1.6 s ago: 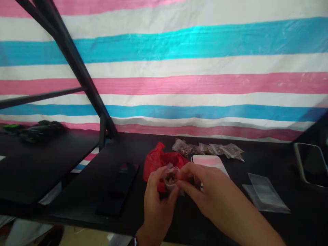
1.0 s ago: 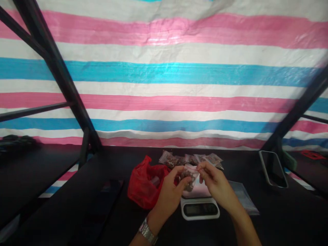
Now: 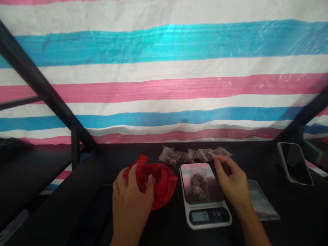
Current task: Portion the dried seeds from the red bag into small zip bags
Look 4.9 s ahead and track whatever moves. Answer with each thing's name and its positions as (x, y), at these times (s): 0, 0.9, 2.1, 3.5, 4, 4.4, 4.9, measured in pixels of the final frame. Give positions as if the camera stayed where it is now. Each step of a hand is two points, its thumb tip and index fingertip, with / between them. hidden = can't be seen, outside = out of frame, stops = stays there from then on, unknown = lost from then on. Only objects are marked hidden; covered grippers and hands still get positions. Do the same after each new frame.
small zip bag filled with seeds: (197, 187) (197, 187) (185, 182) (177, 179) (180, 179) (183, 182) (203, 159)
red plastic bag: (153, 183) (133, 191) (138, 184) stops
left hand: (147, 175)/(140, 166) (114, 190)/(105, 174) (181, 177)/(183, 176) (171, 172)/(180, 173) (176, 173)/(182, 175) (177, 176)/(186, 177) (170, 182)/(177, 174)
right hand: (214, 160)/(209, 160) (161, 185)/(151, 174) (185, 173)/(183, 168) (179, 172)/(179, 174) (180, 173)/(180, 177) (182, 176)/(188, 187) (213, 154)/(212, 156)

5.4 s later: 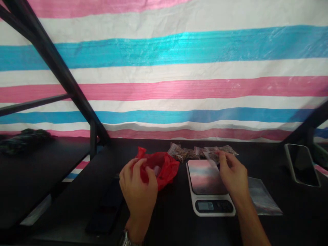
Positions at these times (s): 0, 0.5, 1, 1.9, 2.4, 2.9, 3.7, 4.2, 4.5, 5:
red plastic bag: (158, 169) (155, 170) (162, 175) (158, 171) (166, 179) (162, 175) (162, 175) (162, 175) (166, 176) (167, 175)
small clear zip bag: (262, 195) (262, 195) (262, 195) (262, 195) (262, 195) (255, 190) (188, 212) (146, 223) (149, 182) (151, 179)
left hand: (147, 166)/(146, 160) (132, 177)/(133, 168) (142, 179)/(141, 165) (155, 190)/(168, 182) (151, 194)/(161, 179) (160, 203)/(172, 208) (194, 211)/(185, 194) (160, 216)/(157, 200) (153, 178)/(150, 174) (154, 174)/(152, 172)
right hand: (220, 152)/(213, 153) (173, 167)/(169, 156) (177, 169)/(165, 155) (173, 176)/(160, 171) (183, 176)/(170, 167) (265, 202)/(254, 191) (197, 209)/(194, 215) (175, 170)/(171, 176) (166, 181)/(170, 184) (164, 189)/(161, 182)

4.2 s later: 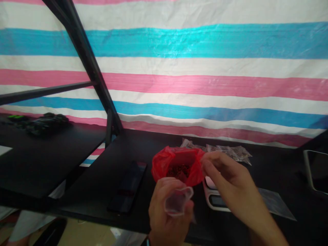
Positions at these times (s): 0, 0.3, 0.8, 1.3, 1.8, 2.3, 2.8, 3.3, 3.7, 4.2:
red plastic bag: (177, 165) (181, 167) (182, 167) (183, 175) (185, 178) (178, 181) (177, 177) (175, 179) (175, 181) (174, 175)
small clear zip bag: (178, 204) (168, 171) (167, 169) (174, 175) (176, 176) (169, 172) (167, 169) (165, 167) (164, 169) (159, 170)
small clear plastic scoop cup: hidden hidden hidden hidden hidden hidden (183, 177) (177, 178) (177, 177) (181, 169)
left hand: (191, 199)/(184, 186) (171, 167)/(167, 164) (171, 165)/(167, 163) (177, 171)/(174, 170) (177, 173)/(176, 170) (173, 166)/(167, 165) (174, 162)/(164, 160) (171, 160)/(161, 157) (170, 162)/(160, 158) (163, 166)/(157, 156)
right hand: (200, 161)/(195, 167) (181, 173)/(183, 176) (178, 180)/(175, 173) (188, 168)/(184, 164) (189, 172)/(185, 168) (189, 174)/(185, 170) (188, 179)/(182, 176) (179, 180)/(175, 178) (180, 175)/(177, 174) (185, 167)/(183, 165)

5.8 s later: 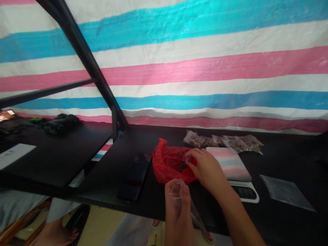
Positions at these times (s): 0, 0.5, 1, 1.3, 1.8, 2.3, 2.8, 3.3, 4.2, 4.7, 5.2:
red plastic bag: (173, 163) (177, 157) (178, 156) (179, 157) (177, 157) (176, 156) (176, 154) (177, 161) (180, 160) (181, 164) (182, 164)
small clear zip bag: (181, 198) (171, 181) (171, 171) (170, 171) (167, 169) (174, 181) (168, 173) (162, 168) (162, 166) (159, 166) (160, 164)
small clear plastic scoop cup: (187, 159) (188, 162) (185, 165) (186, 161) (186, 162) (186, 161) (181, 162) stops
left hand: (183, 182)/(180, 182) (173, 166)/(169, 170) (182, 161)/(173, 163) (180, 161)/(171, 162) (175, 157)/(165, 160) (185, 170)/(176, 170) (176, 163)/(166, 164) (169, 165)/(159, 162) (172, 163)/(160, 159) (171, 164)/(157, 159) (171, 162)/(158, 157)
right hand: (188, 162)/(185, 160) (191, 166)/(187, 165) (185, 168)/(180, 167) (187, 165)/(184, 160) (184, 167)/(183, 163) (186, 167)/(183, 163) (181, 167)/(178, 163) (180, 169)/(178, 166) (179, 164)/(177, 162) (181, 167)/(179, 166) (181, 163)/(180, 163)

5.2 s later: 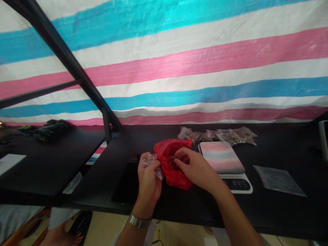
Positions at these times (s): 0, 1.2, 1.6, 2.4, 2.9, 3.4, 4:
small clear zip bag: (152, 164) (162, 163) (160, 162) (157, 163) (156, 162) (161, 166) (166, 166)
small clear plastic scoop cup: (173, 161) hidden hidden hidden hidden (186, 158) hidden
left hand: (163, 161)/(150, 157) (174, 156)/(157, 147) (169, 157)/(164, 149) (168, 156)/(163, 154) (167, 155)/(163, 153) (169, 157)/(160, 150) (174, 158)/(170, 152)
right hand: (175, 161)/(173, 161) (178, 163)/(175, 161) (178, 159)/(178, 158) (176, 155)/(175, 158) (181, 154)/(179, 156) (184, 154)/(183, 154) (188, 155)/(185, 153)

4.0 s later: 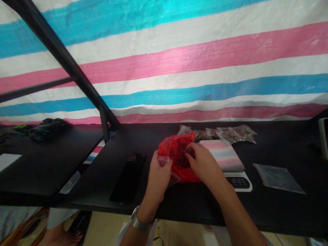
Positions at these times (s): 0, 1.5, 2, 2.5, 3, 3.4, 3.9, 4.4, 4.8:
red plastic bag: (178, 158) (171, 160) (171, 160) (170, 160) (168, 160) (166, 155) stops
small clear zip bag: (165, 165) (158, 165) (157, 163) (157, 161) (154, 161) (146, 160) (171, 160) (172, 159) (168, 159)
small clear plastic scoop cup: hidden hidden hidden hidden (177, 157) (182, 155) (178, 147) (172, 152) (170, 149)
left hand: (173, 157)/(169, 151) (169, 155)/(161, 151) (167, 155)/(161, 151) (165, 155)/(160, 150) (163, 155)/(158, 151) (153, 151)/(138, 143) (181, 158)/(170, 148) (184, 156)/(172, 145) (182, 156)/(168, 145)
right hand: (187, 154)/(185, 152) (178, 157)/(176, 158) (175, 157)/(173, 157) (175, 157)/(173, 158) (181, 154)/(177, 156) (185, 154)/(182, 154) (183, 146)/(180, 143) (178, 157)/(170, 151) (175, 156)/(167, 147)

